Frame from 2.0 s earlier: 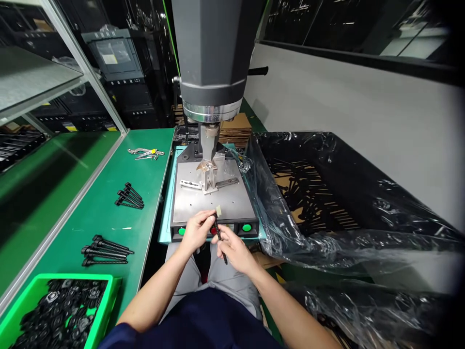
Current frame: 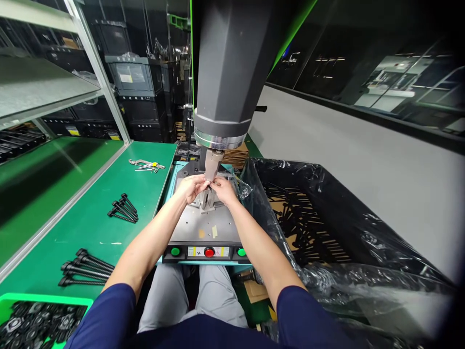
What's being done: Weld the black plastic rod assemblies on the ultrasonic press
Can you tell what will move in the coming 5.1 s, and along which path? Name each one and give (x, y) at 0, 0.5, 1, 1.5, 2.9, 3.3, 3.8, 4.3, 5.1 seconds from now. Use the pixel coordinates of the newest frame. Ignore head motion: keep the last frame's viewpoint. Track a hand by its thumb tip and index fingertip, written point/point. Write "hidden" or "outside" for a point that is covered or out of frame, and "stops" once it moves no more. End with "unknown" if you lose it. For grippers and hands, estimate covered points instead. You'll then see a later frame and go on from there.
black plastic rod: (208, 192) (208, 196) (208, 196) (208, 196) (208, 196) (208, 196) (208, 196) (207, 193) (205, 227)
clear plastic film: (224, 180) (222, 187) (221, 190) (223, 188) (223, 188) (223, 188) (223, 188) (221, 186) (219, 191)
left hand: (205, 180)/(204, 176) (208, 194)/(207, 188) (200, 198)/(200, 191) (185, 214)/(183, 209) (172, 247)/(165, 237) (198, 211)/(193, 200) (202, 184)/(199, 177) (206, 184)/(200, 172) (196, 197)/(193, 188)
right hand: (210, 183)/(208, 182) (223, 192)/(225, 191) (224, 209)/(227, 205) (246, 230)/(247, 226) (245, 253)/(252, 241) (246, 253)/(252, 243) (220, 235)/(219, 228) (210, 189)/(210, 180) (220, 207)/(218, 203)

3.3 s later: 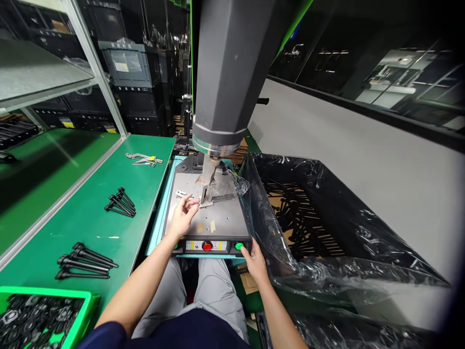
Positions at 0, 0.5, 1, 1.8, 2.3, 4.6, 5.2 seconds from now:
black plastic rod: (204, 192) (204, 192) (206, 188) (204, 222) (136, 252) hidden hidden
small black plastic cap: hidden hidden hidden hidden hidden (140, 267) (207, 227)
clear plastic film: (221, 183) (221, 183) (220, 181) (213, 171) stops
left hand: (197, 206)/(192, 195) (200, 179)/(198, 172) (204, 178)/(198, 167) (194, 191)/(191, 182) (166, 250)/(168, 248) (145, 270)/(143, 263) (207, 230)/(203, 224)
right hand: (243, 247)/(249, 237) (219, 230)/(218, 223) (209, 183)/(209, 174) (218, 201)/(216, 197) (154, 246)/(153, 244) (271, 227)/(278, 232) (239, 259)/(233, 251)

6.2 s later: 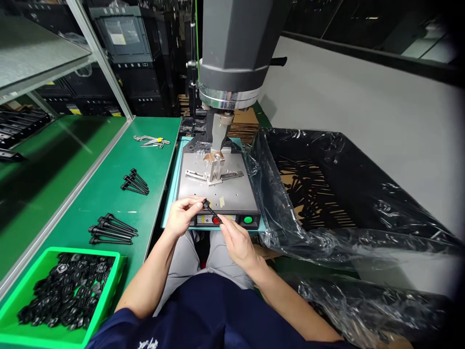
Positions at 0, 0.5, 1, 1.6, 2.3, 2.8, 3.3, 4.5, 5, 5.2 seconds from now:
black plastic rod: (214, 213) (218, 215) (229, 219) (220, 156) (215, 160) (215, 162) stops
clear plastic film: (221, 148) (221, 148) (221, 148) (221, 148) (221, 148) (221, 148) (224, 149) (221, 160) (223, 166) (223, 166)
left hand: (203, 205)/(203, 206) (207, 208)/(208, 207) (224, 206)/(225, 201) (201, 179)/(199, 177) (206, 169)/(205, 166) (207, 167)/(207, 167) (208, 149)/(207, 151) (204, 160)/(204, 163) (184, 177)/(184, 175) (184, 206)/(173, 195)
right hand: (222, 226)/(214, 215) (224, 226)/(215, 216) (225, 199)/(218, 199) (218, 156)/(219, 152) (218, 155)/(218, 155) (216, 154)/(216, 155) (226, 166)/(228, 154) (236, 168)/(234, 159) (255, 202)/(258, 192) (253, 216)/(265, 207)

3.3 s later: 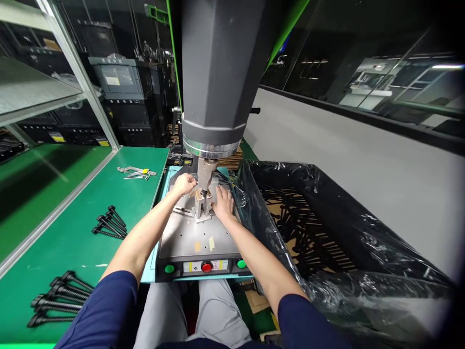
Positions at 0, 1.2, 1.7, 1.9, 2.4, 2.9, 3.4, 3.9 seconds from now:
clear plastic film: (211, 184) (209, 196) (211, 201) stops
left hand: (195, 183)/(194, 186) (191, 198)/(191, 200) (168, 218)/(169, 215) (168, 253)/(155, 238) (170, 264)/(161, 243) (168, 263)/(160, 244) (164, 241)/(157, 229) (194, 204)/(187, 191)
right hand: (215, 201)/(216, 187) (224, 205)/(222, 195) (247, 246)/(249, 233) (246, 260)/(258, 247) (243, 262)/(252, 246) (244, 263)/(252, 247) (248, 258)/(249, 250) (210, 218)/(207, 211)

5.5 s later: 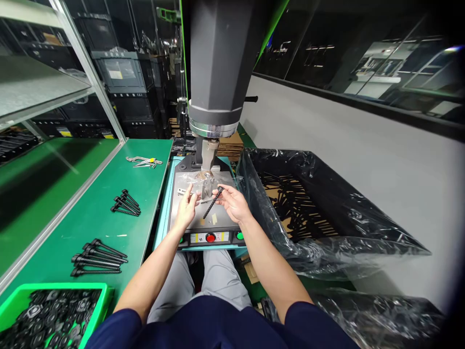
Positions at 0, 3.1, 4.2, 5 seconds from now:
black plastic rod: hidden (297, 213) (201, 240) (204, 235)
small black plastic cap: hidden (163, 236) (193, 233) (200, 229)
clear plastic film: (206, 185) (217, 182) stops
left hand: (196, 195)/(195, 186) (165, 240)/(159, 232) (191, 236)/(193, 229) (198, 232)/(201, 224)
right hand: (221, 190)/(217, 186) (291, 216)/(289, 206) (197, 241)/(200, 252) (204, 235)/(207, 247)

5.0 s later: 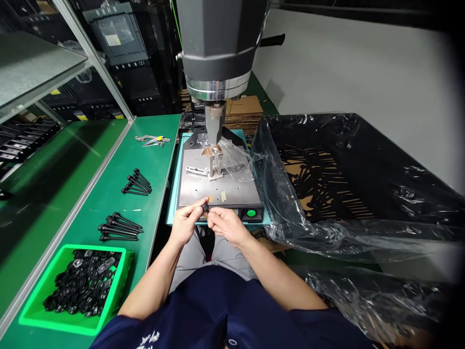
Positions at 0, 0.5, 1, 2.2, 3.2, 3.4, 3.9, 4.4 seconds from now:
black plastic rod: (209, 212) (214, 179) (217, 158) (213, 160) stops
left hand: (202, 209)/(206, 202) (213, 174)/(211, 170) (216, 150)/(214, 150) (203, 146)/(203, 143) (199, 156)/(197, 148) (205, 164)/(202, 154) (206, 169)/(201, 158) (181, 206)/(177, 200)
right hand: (208, 213)/(212, 224) (213, 183)/(209, 181) (225, 197)/(224, 193) (233, 152)/(232, 149) (246, 162)/(251, 163) (248, 163)/(253, 166) (255, 170)/(250, 174) unknown

